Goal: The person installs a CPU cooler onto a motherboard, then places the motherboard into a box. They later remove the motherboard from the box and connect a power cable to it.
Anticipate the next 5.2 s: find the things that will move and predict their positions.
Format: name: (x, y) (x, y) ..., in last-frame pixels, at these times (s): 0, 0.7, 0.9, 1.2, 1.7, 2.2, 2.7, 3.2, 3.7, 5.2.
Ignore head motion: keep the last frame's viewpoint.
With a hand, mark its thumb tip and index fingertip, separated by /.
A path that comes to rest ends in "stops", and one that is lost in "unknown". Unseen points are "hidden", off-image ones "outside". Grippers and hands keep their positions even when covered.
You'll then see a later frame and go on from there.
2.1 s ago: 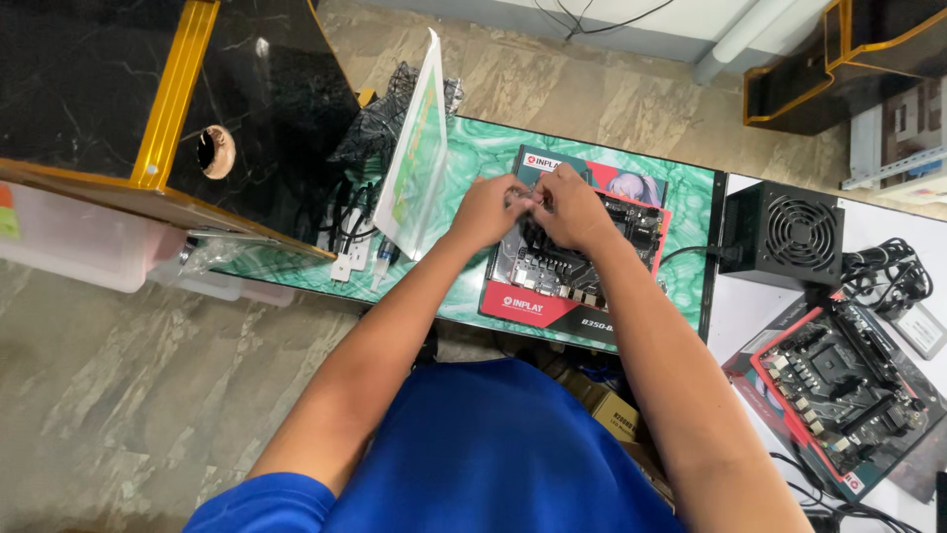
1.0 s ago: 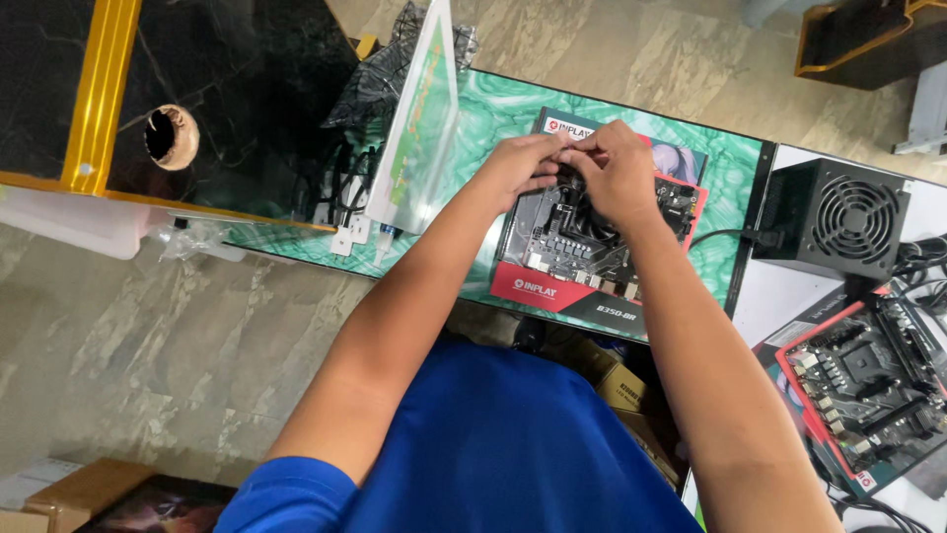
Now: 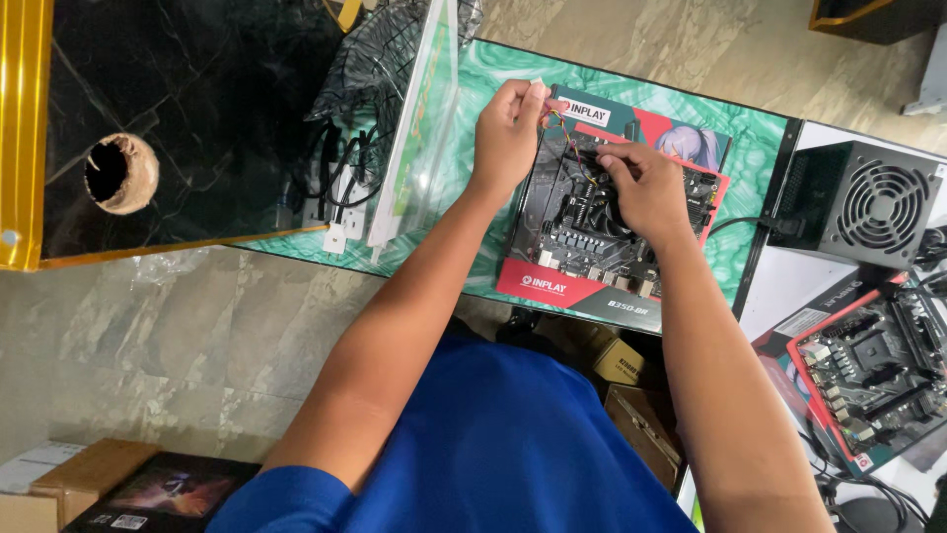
fan cable with white connector: (559, 126) (540, 138) (538, 145) (532, 159) (527, 161) (526, 172) (524, 174) (535, 178) (509, 153) (554, 168)
left hand: (540, 84)/(550, 95) (542, 118)/(547, 99) (538, 112)/(542, 106) (534, 123)/(532, 115) (526, 123)/(527, 122) (527, 155)/(514, 140) (525, 148)/(517, 124) (532, 129)/(532, 106) (518, 140)/(495, 131) (639, 141)/(650, 119)
right hand: (607, 160)/(603, 151) (616, 162)/(616, 154) (629, 172)/(626, 168) (616, 200)/(615, 185) (608, 200)/(612, 177) (596, 197)/(603, 172) (590, 199)/(597, 173) (582, 198)/(592, 172) (636, 231)/(654, 208) (680, 163)/(683, 144)

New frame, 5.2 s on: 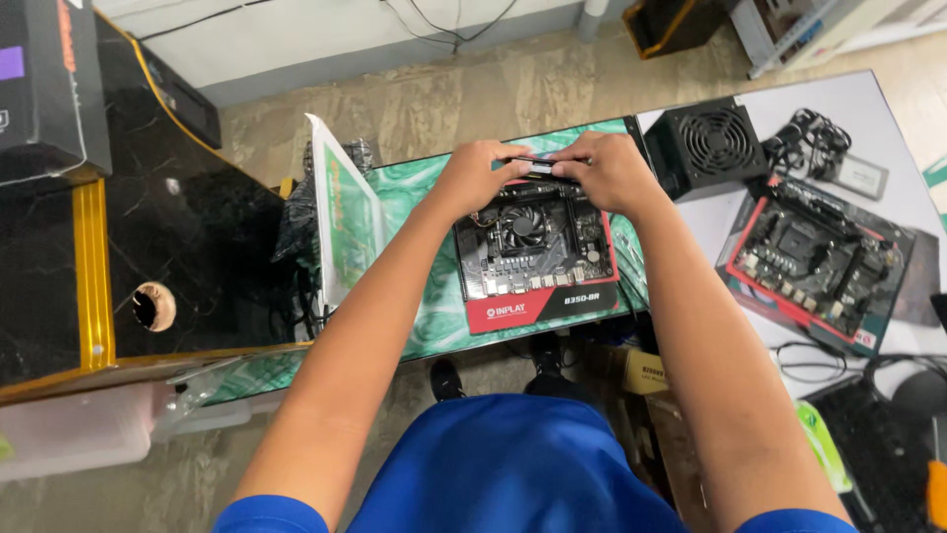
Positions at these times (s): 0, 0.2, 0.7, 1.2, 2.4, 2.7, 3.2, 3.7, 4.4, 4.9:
black RAM stick: (536, 166) (531, 156) (510, 158) (512, 169) (521, 173) (518, 171) (513, 173) (515, 188) stops
left hand: (523, 170)/(525, 154) (509, 158)/(507, 152) (477, 161)/(478, 153) (479, 169)/(480, 160) (476, 195)/(459, 200) (468, 178)/(456, 185) (481, 174)/(485, 164) (480, 195)/(482, 182) stops
right hand: (558, 170)/(555, 158) (556, 154)/(549, 141) (548, 148)/(537, 139) (546, 164)/(536, 152) (562, 166)/(554, 156) (559, 164)/(549, 155) (551, 164)/(543, 154) (550, 184)/(542, 173) stops

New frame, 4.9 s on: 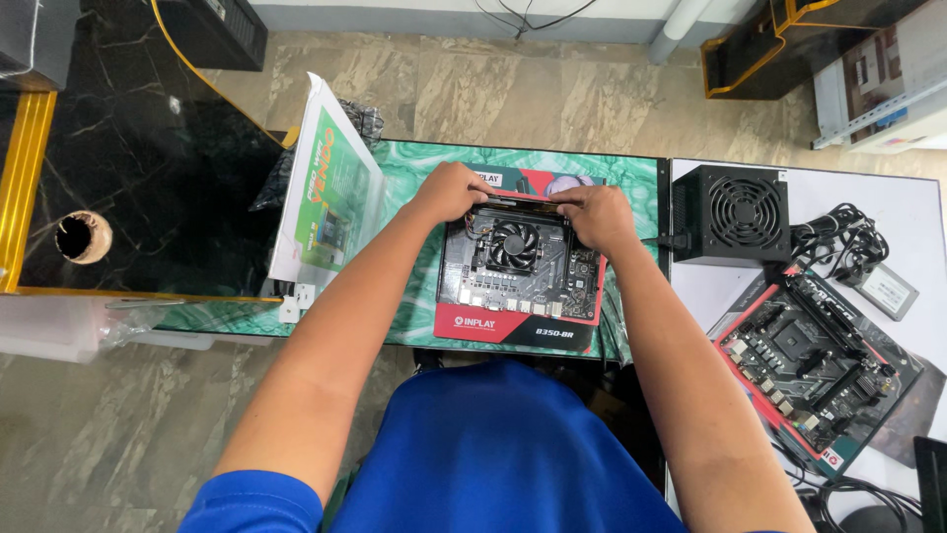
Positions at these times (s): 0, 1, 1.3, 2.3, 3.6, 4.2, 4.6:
left hand: (486, 200)/(495, 189) (484, 200)/(492, 191) (484, 202)/(493, 193) (483, 204)/(492, 195) (499, 205)/(476, 209) stops
right hand: (560, 208)/(554, 196) (562, 207)/(555, 197) (562, 211)/(554, 199) (561, 212)/(554, 200) (554, 215)/(570, 215) (553, 217)/(573, 215) (554, 217)/(590, 212)

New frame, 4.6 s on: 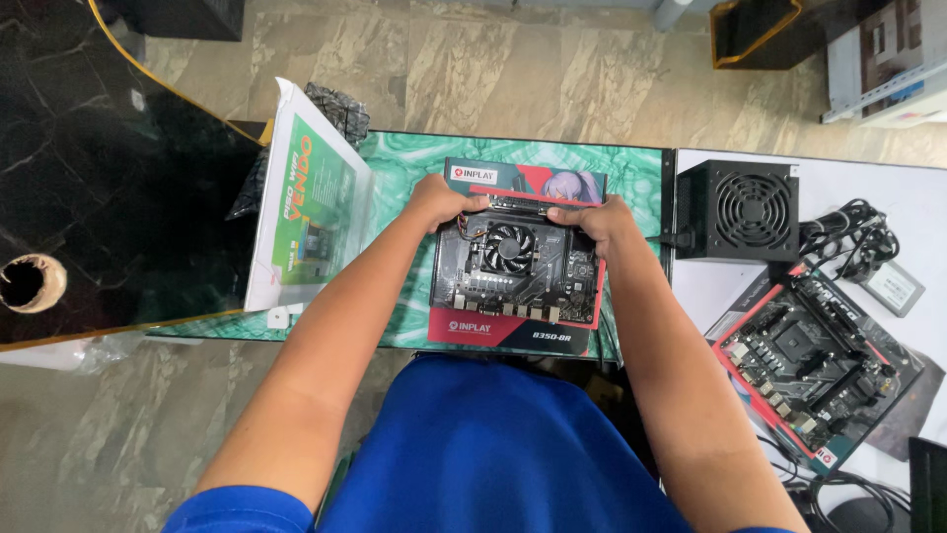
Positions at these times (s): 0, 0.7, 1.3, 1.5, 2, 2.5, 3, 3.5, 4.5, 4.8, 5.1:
black RAM stick: (519, 206) (520, 203) (519, 204) (520, 205) (518, 211) (509, 201) (496, 204) (540, 201) (518, 195) stops
left hand: (487, 205)/(463, 201) (492, 201)/(476, 196) (493, 202)/(478, 193) (488, 205)/(473, 199) (486, 211)/(464, 203) (468, 179)/(448, 164) (480, 196)/(456, 164) (504, 180)/(506, 161) (479, 185)/(482, 176) stops
right hand: (552, 210)/(590, 202) (554, 203)/(577, 208) (549, 203)/(600, 193) (550, 207)/(593, 197) (547, 214)/(558, 198) (545, 193)/(607, 138) (489, 196)/(490, 191) (512, 178)/(512, 162) (560, 199)/(551, 186) stops

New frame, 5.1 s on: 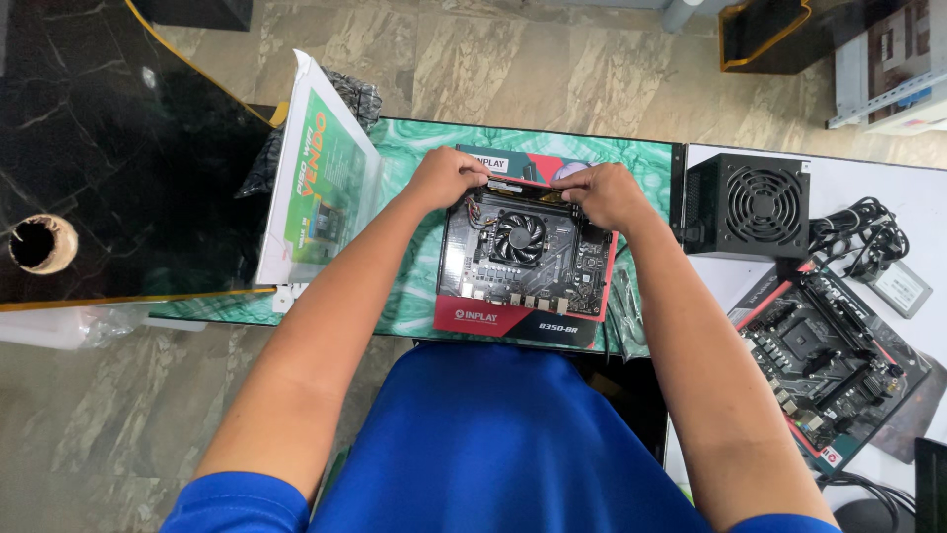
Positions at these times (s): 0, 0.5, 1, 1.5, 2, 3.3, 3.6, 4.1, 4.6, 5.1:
left hand: (485, 179)/(487, 172) (484, 179)/(488, 172) (484, 181)/(487, 174) (484, 182)/(488, 173) (484, 181)/(487, 173) (484, 187)/(489, 177) (485, 192)/(490, 181) (508, 186)/(457, 144) (510, 188)/(481, 156) (503, 193)/(484, 178)
right hand: (565, 198)/(558, 183) (565, 198)/(556, 182) (567, 199)/(556, 183) (566, 197)/(558, 183) (567, 199)/(558, 183) (565, 205)/(557, 190) (562, 209)/(555, 195) (555, 194)/(630, 149) (554, 194)/(591, 183) (556, 203)/(594, 190)

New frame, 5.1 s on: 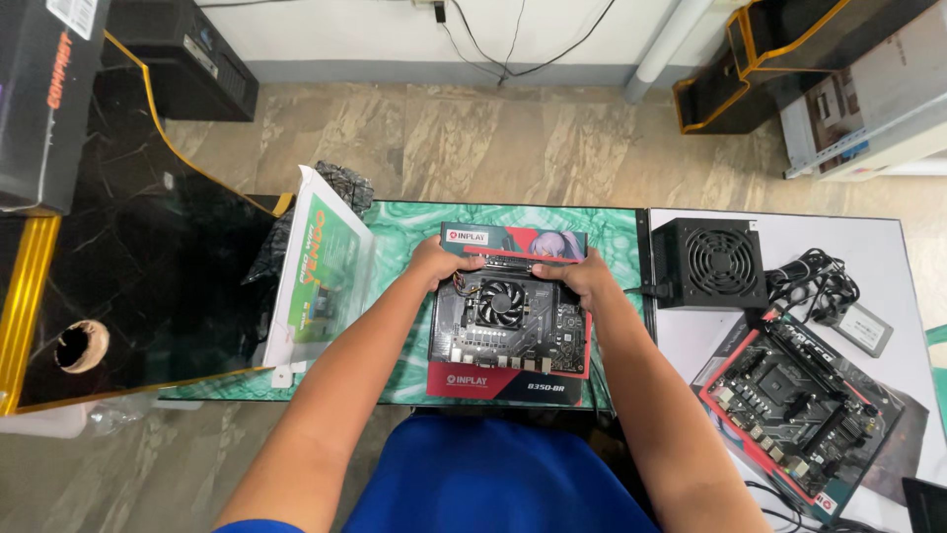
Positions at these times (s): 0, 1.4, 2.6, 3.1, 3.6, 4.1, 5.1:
black motherboard with CPU fan: (512, 314) (512, 319) (523, 317) (502, 313) (508, 311) (507, 310) (491, 306)
left hand: (486, 261)/(469, 248) (479, 265)/(468, 254) (500, 260)/(492, 250) (438, 300)/(434, 302) (478, 305)/(472, 285) (522, 327)/(524, 316) (754, 363)/(726, 323)
right hand: (535, 268)/(570, 253) (529, 269)/(541, 248) (544, 268)/(583, 214) (582, 322)/(580, 314) (815, 390)/(820, 382) (756, 403)/(764, 400) (837, 441)/(839, 444)

